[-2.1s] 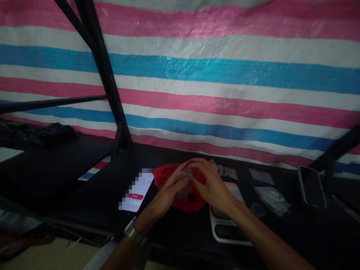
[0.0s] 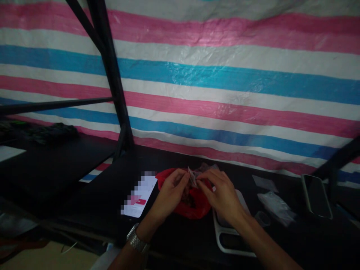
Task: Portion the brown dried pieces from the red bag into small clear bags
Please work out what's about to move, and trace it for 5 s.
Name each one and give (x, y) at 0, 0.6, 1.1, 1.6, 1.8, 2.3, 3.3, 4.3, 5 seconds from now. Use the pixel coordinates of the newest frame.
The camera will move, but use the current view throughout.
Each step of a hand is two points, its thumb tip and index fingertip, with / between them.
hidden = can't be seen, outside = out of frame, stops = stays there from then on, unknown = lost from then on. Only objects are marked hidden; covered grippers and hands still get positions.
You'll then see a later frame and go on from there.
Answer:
small clear zip bag of dried pieces: (192, 178) (187, 184) (184, 178) (177, 171) (182, 173) (189, 178) (187, 180) (204, 171) (267, 202)
left hand: (193, 172)/(191, 180) (192, 177)/(188, 184) (179, 168)/(190, 177) (184, 173)/(175, 159) (188, 179)/(183, 162) (194, 180)/(187, 162) (190, 180)/(191, 161) (179, 188)/(176, 169) (171, 187)/(173, 168)
right hand: (198, 180)/(196, 182) (191, 179)/(189, 180) (190, 177)/(187, 178) (196, 184)/(192, 187) (198, 182)/(196, 183) (199, 184)/(203, 191) (202, 180)/(203, 188) (208, 171)/(203, 168) (276, 204)/(263, 193)

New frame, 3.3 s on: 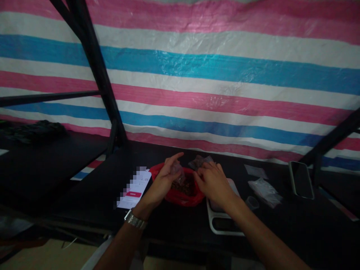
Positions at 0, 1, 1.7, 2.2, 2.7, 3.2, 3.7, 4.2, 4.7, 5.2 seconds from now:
small clear zip bag of dried pieces: (177, 170) (189, 161) (258, 189) hidden hidden hidden hidden hidden hidden hidden
small clear zip bag of dried pieces: hidden hidden (209, 164) (209, 164) (202, 158) (187, 168) (182, 173) (186, 176) (177, 171) (172, 167)
left hand: (183, 171)/(184, 153) (171, 180)/(168, 161) (165, 179)/(165, 161) (162, 182)/(168, 166) (185, 172)/(187, 171) (186, 171)/(185, 175) (182, 173)/(183, 177) (186, 174)/(185, 178) (175, 159)/(182, 168) (180, 166)/(171, 157)
right hand: (195, 171)/(197, 179) (199, 162)/(195, 160) (265, 190)/(254, 181) (220, 159)/(217, 162) (199, 159)/(199, 160) (181, 178)/(187, 182) (199, 165)/(197, 169) (191, 172)/(188, 177) (182, 173)/(179, 174) (187, 179)/(186, 179)

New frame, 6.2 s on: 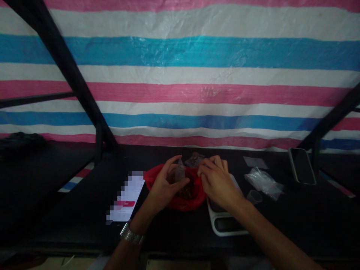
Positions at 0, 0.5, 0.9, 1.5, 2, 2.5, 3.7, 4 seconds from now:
small clear zip bag of dried pieces: (179, 173) (183, 174) (184, 171) (182, 169) (189, 164) (245, 172) stops
small clear zip bag of dried pieces: hidden hidden hidden hidden hidden (193, 168) (192, 166) (180, 175)
left hand: (188, 178)/(180, 156) (188, 182)/(183, 158) (183, 185)/(182, 162) (187, 183)/(184, 159) (182, 181)/(179, 156) (157, 175)/(156, 160) (157, 185)/(163, 174) (161, 195)/(167, 188)
right hand: (203, 173)/(197, 178) (188, 169)/(188, 173) (190, 162)/(187, 164) (183, 159)/(181, 162) (193, 153)/(193, 156) (264, 168)/(258, 166) (201, 158)/(204, 161) (198, 157)/(200, 160)

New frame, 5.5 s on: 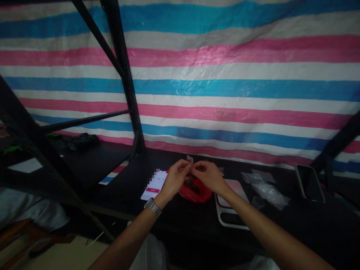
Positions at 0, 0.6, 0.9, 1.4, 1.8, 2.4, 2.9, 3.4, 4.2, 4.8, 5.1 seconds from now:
small clear zip bag of dried pieces: (190, 162) (193, 159) (190, 163) (181, 169) (180, 161) (186, 160) (188, 162) (191, 165) hidden hidden hidden
small clear zip bag of dried pieces: hidden hidden hidden hidden hidden hidden hidden hidden (216, 168) (212, 162) (193, 160)
left hand: (195, 164)/(192, 167) (199, 164)/(194, 167) (197, 164)/(192, 168) (187, 156)/(187, 164) (192, 157)/(186, 157) (200, 160)/(193, 157) (202, 162)/(195, 159) (191, 149)/(195, 150) (199, 179)/(205, 180) (192, 178)/(198, 175) (201, 164)/(202, 161)
right hand: (190, 168)/(190, 171) (195, 167)/(195, 167) (196, 164)/(194, 167) (192, 167)/(189, 170) (192, 176)/(192, 176) (213, 177)/(206, 171) (213, 174)/(203, 172) (198, 165)/(194, 157) unknown

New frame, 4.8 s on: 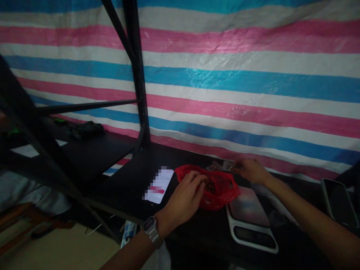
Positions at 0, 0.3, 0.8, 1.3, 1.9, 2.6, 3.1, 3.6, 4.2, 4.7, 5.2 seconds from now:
small clear zip bag of dried pieces: (228, 166) (215, 165) (214, 176) (209, 162) (197, 167) (208, 168) (202, 163) (198, 161) (204, 161) (206, 165) (211, 166)
left hand: (204, 183)/(210, 180) (218, 168)/(216, 163) (221, 182)/(220, 176) (207, 163)/(202, 159) (210, 166)/(212, 176) (212, 169)/(214, 178) (200, 160)/(211, 175) (202, 157)/(201, 157) (208, 171)/(209, 158) (211, 176)/(211, 160) (206, 171)/(211, 175)
right hand: (232, 168)/(231, 169) (214, 168)/(209, 166) (218, 172)/(209, 171) (219, 163)/(217, 159) (202, 176)/(209, 166) (212, 171)/(212, 165) (213, 164)/(209, 162) (215, 171)/(209, 168) (216, 166)/(202, 159) (213, 164)/(209, 164) (216, 163)/(214, 166)

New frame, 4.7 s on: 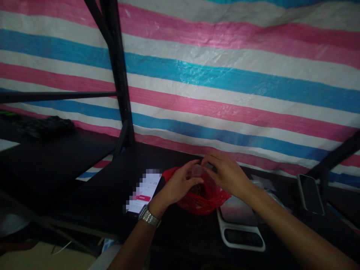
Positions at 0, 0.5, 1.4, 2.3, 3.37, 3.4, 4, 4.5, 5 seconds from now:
small clear zip bag of dried pieces: (198, 172) (203, 172) (245, 185) hidden hidden hidden hidden hidden hidden
small clear zip bag of dried pieces: hidden hidden (206, 167) (198, 167) (203, 169) (203, 169) (187, 165) (190, 168) (191, 169)
left hand: (202, 180)/(202, 162) (197, 175)/(202, 178) (194, 168)/(197, 168) (174, 169)/(179, 171) (204, 169)/(199, 175) (205, 169)/(200, 176) (192, 157)/(190, 160) (199, 166)/(194, 166) (198, 167)/(196, 160)
right hand: (205, 167)/(200, 167) (208, 165)/(205, 169) (255, 186)/(246, 187) (198, 172)/(199, 167) (205, 165)/(205, 169) (206, 164)/(206, 168) (204, 175)/(202, 175) (214, 168)/(209, 167) (216, 169)/(212, 167)

